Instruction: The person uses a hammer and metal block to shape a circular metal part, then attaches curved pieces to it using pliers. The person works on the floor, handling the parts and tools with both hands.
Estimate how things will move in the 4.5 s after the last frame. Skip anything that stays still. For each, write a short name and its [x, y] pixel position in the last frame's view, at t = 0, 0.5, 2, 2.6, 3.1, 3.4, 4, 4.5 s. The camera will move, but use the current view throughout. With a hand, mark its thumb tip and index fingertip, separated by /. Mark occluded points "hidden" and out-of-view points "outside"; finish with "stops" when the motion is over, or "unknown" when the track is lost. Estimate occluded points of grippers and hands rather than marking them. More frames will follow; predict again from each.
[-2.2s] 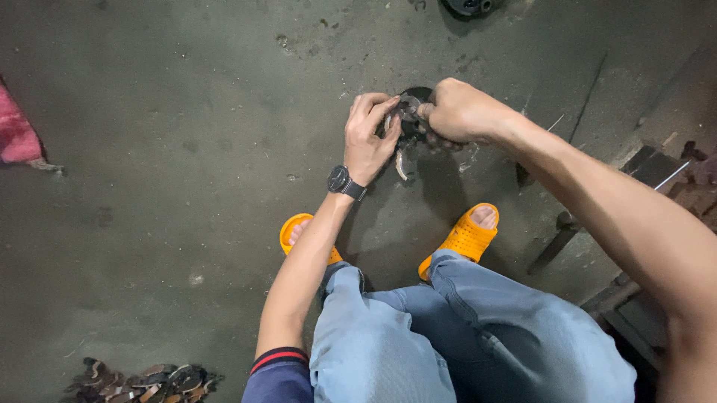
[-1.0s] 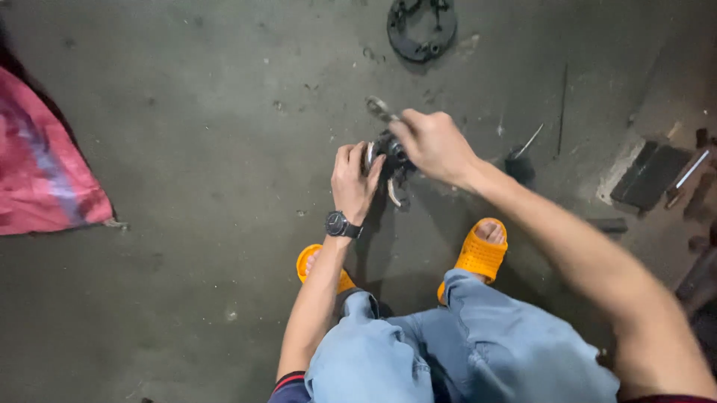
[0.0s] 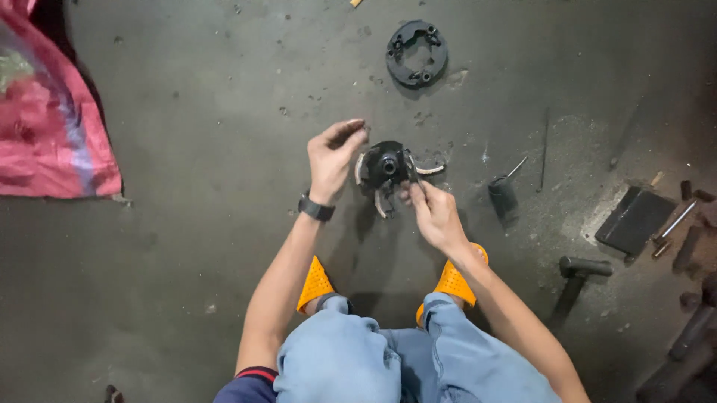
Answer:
metal pliers: [412, 174] [383, 180] [434, 202] [421, 197] [428, 194] [439, 195] [438, 223] [428, 171]
round black clutch plate with curved shoes: [388, 166] [388, 166] [388, 166] [388, 166] [388, 166] [388, 166] [406, 162] [405, 162]
left hand: [364, 131]/[361, 121] [369, 169]/[367, 165] [388, 212]/[388, 213] [400, 216]/[400, 206] [398, 209]/[399, 205] [399, 176]/[400, 173] [412, 148]/[404, 151] [408, 159]/[412, 150]
right hand: [415, 188]/[408, 202] [382, 188]/[389, 209] [410, 207]/[412, 215] [404, 208]/[408, 220] [405, 206]/[407, 215] [423, 205]/[421, 214] [429, 229]/[429, 238] [431, 173]/[427, 174]

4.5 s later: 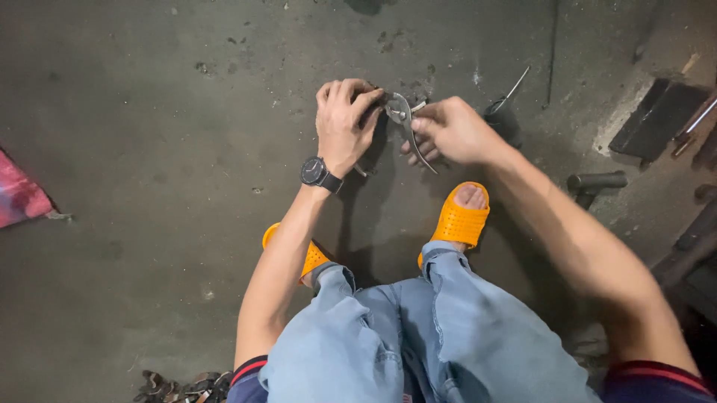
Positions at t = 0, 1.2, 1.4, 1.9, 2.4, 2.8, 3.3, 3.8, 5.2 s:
metal pliers: [406, 121] [397, 109] [397, 108] [398, 109] [396, 109] [396, 107] [397, 107] [386, 103] [518, 95]
round black clutch plate with curved shoes: [375, 110] [369, 106] [370, 106] [372, 106] [370, 105] [370, 105] [364, 104] [358, 111] [357, 117]
left hand: [379, 107]/[381, 94] [372, 100]/[374, 91] [373, 101]/[376, 92] [374, 104]/[377, 91] [374, 103]/[378, 91] [374, 102]/[377, 92] [373, 113]/[366, 91] [361, 126]/[353, 110] outside
right hand: [409, 125]/[406, 123] [403, 106]/[407, 123] [399, 107]/[405, 126] [395, 111]/[402, 117] [397, 106]/[405, 124] [398, 107]/[408, 130] [401, 106]/[408, 124] [398, 94]/[399, 104] [492, 109]/[476, 106]

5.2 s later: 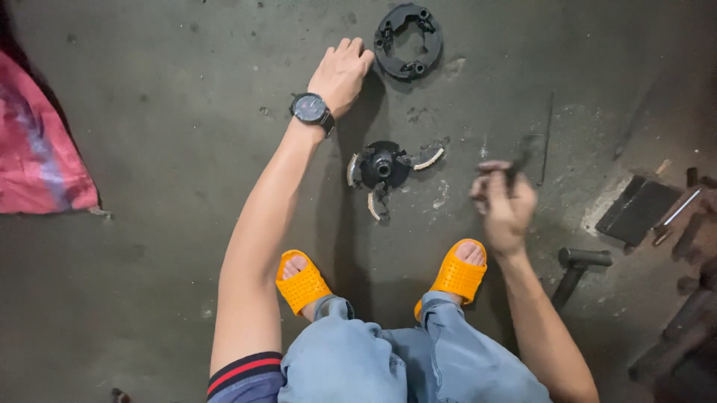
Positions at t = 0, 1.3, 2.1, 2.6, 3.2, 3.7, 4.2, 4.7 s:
metal pliers: [515, 166] [376, 182] [395, 191] [410, 193] [409, 200] [416, 208] [407, 202] [396, 211]
left hand: [345, 67]/[362, 64] [359, 178]/[357, 177] [378, 208]/[378, 203] [366, 203]/[368, 207] [372, 189]/[371, 190] [376, 185]/[371, 187] [374, 182]/[371, 185] [372, 197]/[372, 189]
right hand: [494, 173]/[482, 169] [381, 194]/[386, 214] [377, 209]/[383, 214] [395, 204]/[399, 215] [397, 211]/[398, 223] [406, 218]/[406, 230] [405, 210]/[398, 223] [401, 214]/[397, 217]

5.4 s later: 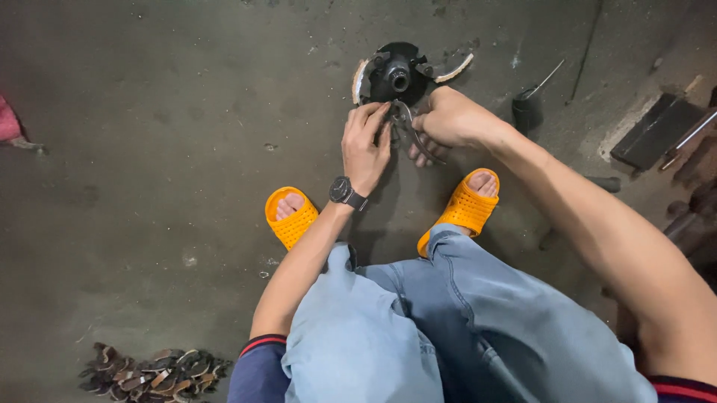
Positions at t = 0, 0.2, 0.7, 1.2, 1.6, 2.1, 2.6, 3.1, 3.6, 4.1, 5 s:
metal pliers: [410, 124] [403, 122] [404, 121] [409, 121] [412, 126] [415, 125] [432, 103] [433, 106] [521, 112] [530, 151] [530, 151]
round black clutch plate with curved shoes: [398, 76] [397, 75] [397, 76] [396, 75] [396, 75] [396, 75] [395, 76] [399, 75] [407, 75] [407, 84] [375, 91]
left hand: [385, 122]/[390, 105] [384, 121]/[389, 104] [384, 122]/[389, 105] [386, 122]/[391, 106] [387, 122]/[391, 106] [388, 123]/[392, 106] [388, 123]/[387, 113] [393, 122]/[388, 119] [397, 119]/[399, 111] [391, 94]/[406, 50] [354, 137]/[341, 122]
right hand: [410, 125]/[412, 131] [409, 124]/[410, 131] [409, 122]/[412, 139] [416, 116]/[423, 134] [408, 129]/[410, 154] [414, 124]/[417, 149] [429, 116]/[426, 116] [427, 122]/[423, 123] [479, 113]/[485, 106] [476, 74]/[486, 39] [429, 105]/[426, 59]

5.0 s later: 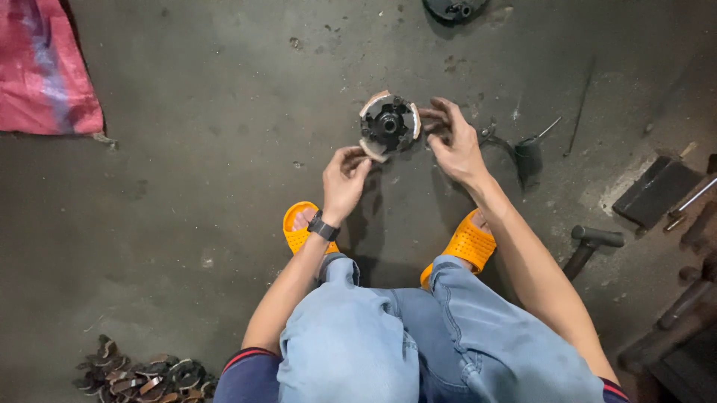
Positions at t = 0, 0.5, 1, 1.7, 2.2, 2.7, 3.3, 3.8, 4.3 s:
metal pliers: [493, 141] [493, 141] [493, 141] [493, 141] [468, 164] [619, 171] [519, 144] [565, 35] [558, 65]
round black clutch plate with curved shoes: [389, 123] [392, 124] [394, 124] [401, 125] [336, 159] [353, 155] [427, 113] [417, 105] [417, 105]
left hand: [368, 160]/[359, 147] [380, 155]/[362, 97] [366, 148]/[337, 109] [390, 161]/[426, 105] [269, 149]/[311, 126] [319, 156]/[365, 116] [426, 126]/[443, 67] outside [432, 10]/outside
right hand: [433, 138]/[433, 101] [435, 135]/[433, 102] [478, 122]/[486, 107] [499, 130]/[508, 125] [459, 150]/[478, 140] [602, 134]/[604, 136] [492, 157]/[490, 160] [530, 46]/[559, 19] [472, 30]/[483, 15]

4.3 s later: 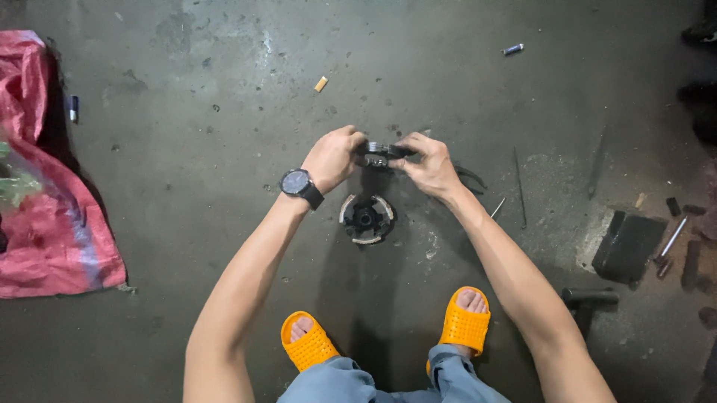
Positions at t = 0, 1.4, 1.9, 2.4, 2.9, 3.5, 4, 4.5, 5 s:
curved black clutch weight: hidden [368, 148] [373, 147] [370, 173] [337, 155] [328, 164] stops
curved black clutch weight: hidden [393, 155] [418, 143] [404, 149] [395, 148] [360, 160] [367, 170] [369, 168] [350, 131]
left hand: [356, 153]/[362, 144] [371, 161]/[364, 147] [368, 157]/[369, 140] [370, 162]/[371, 162] [363, 163]/[359, 151] [365, 162]/[365, 160] [363, 168]/[362, 165] [368, 169]/[363, 161] [330, 140]/[345, 112]
right hand: [388, 164]/[395, 151] [387, 167]/[396, 159] [399, 155]/[404, 119] [391, 154]/[393, 139] [397, 155]/[406, 146] [388, 164]/[389, 159] [383, 175]/[381, 174] [386, 171]/[379, 169] [415, 150]/[433, 145]

